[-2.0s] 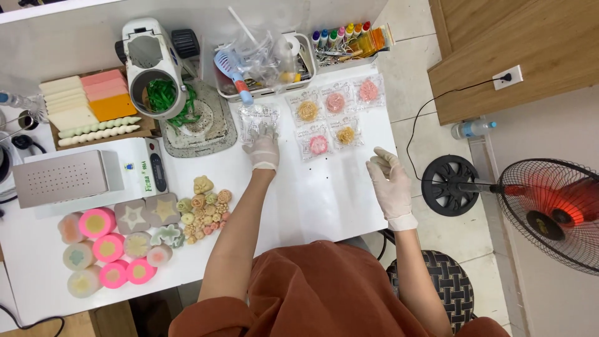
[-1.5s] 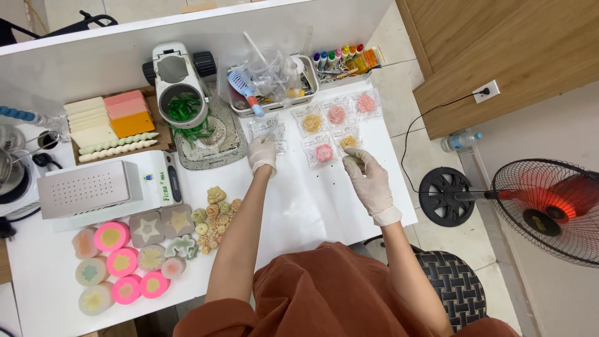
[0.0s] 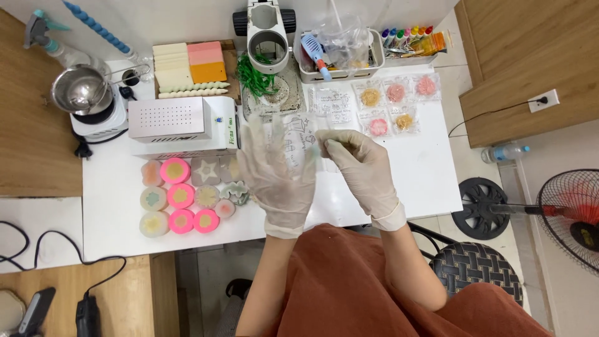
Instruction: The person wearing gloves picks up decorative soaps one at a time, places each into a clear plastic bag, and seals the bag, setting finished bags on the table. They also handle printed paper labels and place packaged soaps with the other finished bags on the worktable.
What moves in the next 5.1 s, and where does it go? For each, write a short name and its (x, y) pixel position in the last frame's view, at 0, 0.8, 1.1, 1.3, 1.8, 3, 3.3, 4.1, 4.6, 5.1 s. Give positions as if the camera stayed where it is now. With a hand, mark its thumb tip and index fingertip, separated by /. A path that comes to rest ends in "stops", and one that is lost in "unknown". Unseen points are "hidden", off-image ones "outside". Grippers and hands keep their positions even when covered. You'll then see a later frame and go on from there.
clear printed plastic bag: (298, 140) (297, 167) (307, 165) (320, 170) (311, 164) (250, 173) (202, 175) (228, 136) (303, 123) (334, 119)
pale yellow molded soap: (267, 150) (267, 150) (267, 150) (267, 150) (267, 150) (267, 150) (266, 144) (296, 153) (321, 161) (341, 148)
left hand: (307, 147)/(262, 120) (301, 168)/(285, 151) (306, 164)/(274, 150) (313, 167)/(284, 147) (306, 169)/(285, 144) (227, 164)/(248, 158) (177, 171)/(200, 161) (198, 137)/(203, 118) (264, 115)/(274, 89) (292, 118)/(299, 85)
right hand: (330, 145)/(321, 137) (327, 174)/(321, 166) (328, 186)/(321, 175) (336, 175)/(332, 158) (321, 171)/(323, 164) (282, 139)/(275, 128) (278, 133)/(250, 133) (300, 149)/(286, 152) (317, 177)/(330, 139) (336, 165)/(353, 132)

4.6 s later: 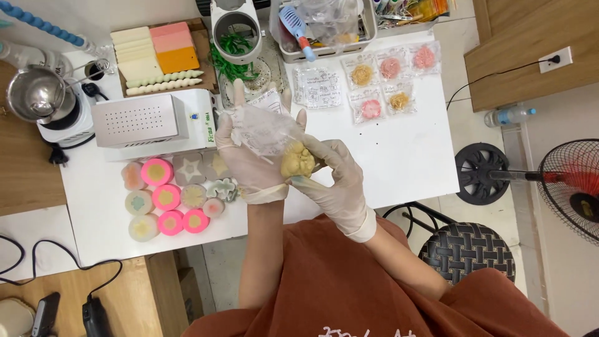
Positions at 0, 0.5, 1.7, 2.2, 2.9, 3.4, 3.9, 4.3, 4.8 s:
clear printed plastic bag: (265, 125) (291, 120) (287, 104) (289, 112) (334, 143) (336, 150) (337, 154) (342, 146) (346, 135)
pale yellow molded soap: (297, 161) (319, 144) (289, 109) (291, 108) hidden hidden hidden hidden hidden
left hand: (223, 115)/(237, 79) (254, 119)/(264, 75) (269, 96)/(281, 67) (276, 104)/(284, 76) (308, 155)/(297, 127) (314, 145)/(314, 136) (310, 141)/(312, 137) (311, 138)/(315, 134) (321, 116)/(324, 113)
right hand: (291, 181)/(304, 138) (313, 166)/(332, 127) (308, 161)/(308, 126) (329, 154)/(336, 129) (354, 145)/(356, 135) (362, 132)/(363, 118) (368, 141)/(364, 113) (372, 130)/(368, 116) (385, 115)/(387, 99)

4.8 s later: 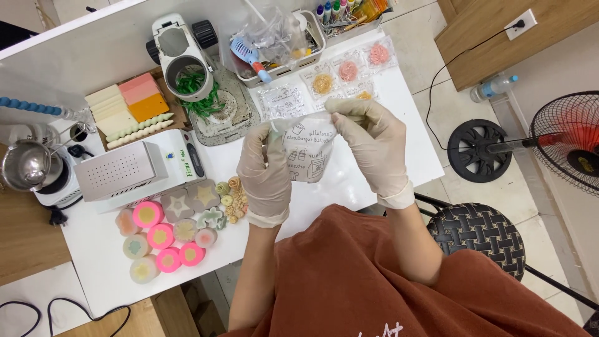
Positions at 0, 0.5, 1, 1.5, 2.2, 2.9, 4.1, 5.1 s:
clear printed plastic bag: (305, 148) (299, 145) (309, 142) (322, 143) (330, 114) (381, 135) (395, 93) (388, 89)
pale yellow molded soap: hidden hidden hidden hidden (336, 115) (389, 134) (399, 96) (390, 92)
clear printed plastic bag: hidden hidden hidden hidden hidden (297, 104) (297, 104) (283, 103)
left hand: (277, 136)/(280, 132) (270, 130)/(273, 126) (283, 128)/(284, 123) (290, 132)/(300, 125) (302, 133)/(318, 135) (348, 135)/(347, 132) (324, 160)/(320, 162) (263, 194)/(264, 190)
right hand: (336, 121)/(335, 106) (332, 127)/(330, 105) (329, 126)/(320, 109) (365, 104)/(348, 105) (323, 159)/(320, 138) (405, 127)/(394, 125) (409, 98)/(419, 95) (290, 121)/(287, 114)

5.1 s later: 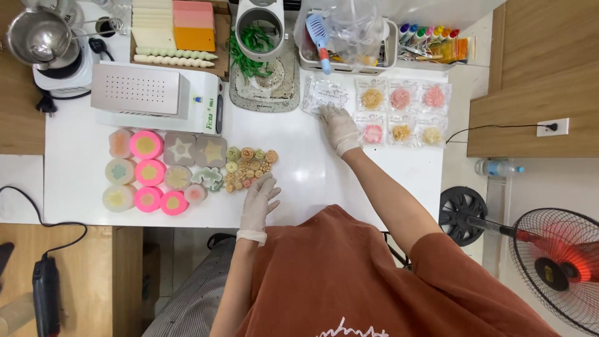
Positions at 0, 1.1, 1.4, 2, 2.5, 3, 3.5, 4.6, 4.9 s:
clear printed plastic bag: (326, 96) (334, 146) (335, 179) (333, 202) (342, 189) (337, 193) (307, 192) (285, 189) (267, 185)
left hand: (271, 181)/(271, 175) (324, 160)/(321, 143) (325, 171)/(329, 155) (318, 192)/(329, 175) (342, 194)/(317, 168) (322, 201)/(307, 170) (316, 194)/(282, 169) (299, 196)/(264, 154) (248, 163)/(281, 166)
right hand: (323, 117)/(322, 109) (344, 167)/(360, 137) (354, 183)/(358, 161) (360, 183)/(355, 176) (368, 190)/(361, 176) (341, 203)/(339, 194) (311, 207)/(312, 204) (302, 187)/(301, 176) (280, 189)/(275, 172)

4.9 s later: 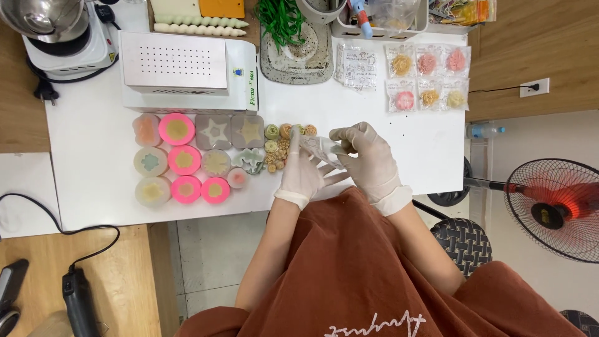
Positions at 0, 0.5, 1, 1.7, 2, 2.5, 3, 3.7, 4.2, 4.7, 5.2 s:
clear printed plastic bag: (321, 150) (300, 150) (286, 147) (229, 139) (295, 116) (358, 111) (366, 109) (395, 107) (384, 130) (395, 161) (411, 147)
small peach rose soap: (310, 130) (310, 130) (310, 130) (319, 112) (340, 160) (400, 131) (386, 124) (403, 108) (388, 119) hidden hidden
left hand: (294, 130)/(315, 137) (273, 128)/(296, 121) (256, 125)/(272, 117) (189, 134)/(214, 119) (259, 102)/(273, 87) (337, 99)/(340, 66) (349, 99)/(339, 56) (392, 110)/(375, 54) (366, 114)/(384, 76) (381, 141)/(396, 116) (398, 157)/(375, 113)
right hand: (337, 153)/(333, 134) (315, 152)/(308, 132) (322, 131)/(319, 110) (317, 118)/(320, 103) (340, 176)/(334, 144) (381, 146)/(407, 122) (384, 159)/(399, 133) (387, 164)/(397, 121) (414, 138)/(468, 104) (400, 166)/(400, 138) (416, 149)/(403, 122)

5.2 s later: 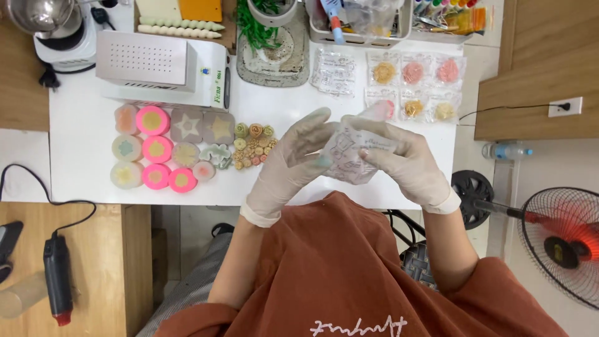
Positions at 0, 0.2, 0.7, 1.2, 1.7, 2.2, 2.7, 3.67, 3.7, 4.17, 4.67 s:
clear printed plastic bag: (356, 150) (355, 156) (348, 154) (351, 162) (353, 129) (364, 155) (381, 155) (375, 143) (376, 142) hidden hidden
small peach rose soap: hidden hidden hidden hidden hidden (373, 158) (384, 160) (377, 146) (377, 145) hidden hidden
left hand: (330, 160)/(321, 112) (340, 150)/(339, 141) (330, 139)/(324, 129) (319, 138)/(327, 132) (323, 132)/(337, 127) (337, 142)/(345, 140) (359, 148)/(349, 140) (325, 160)/(319, 157) (325, 160)/(319, 157) (337, 204)/(314, 195) (416, 283)/(384, 231)
right hand: (364, 153)/(355, 123) (362, 155)/(349, 127) (368, 136)/(366, 113) (382, 136)/(379, 130) (361, 147)/(367, 116) (400, 151)/(408, 130) (398, 163)/(393, 162) (390, 151)/(388, 152) (391, 151)/(388, 152) (355, 120)/(358, 102) (315, 101)/(318, 82)

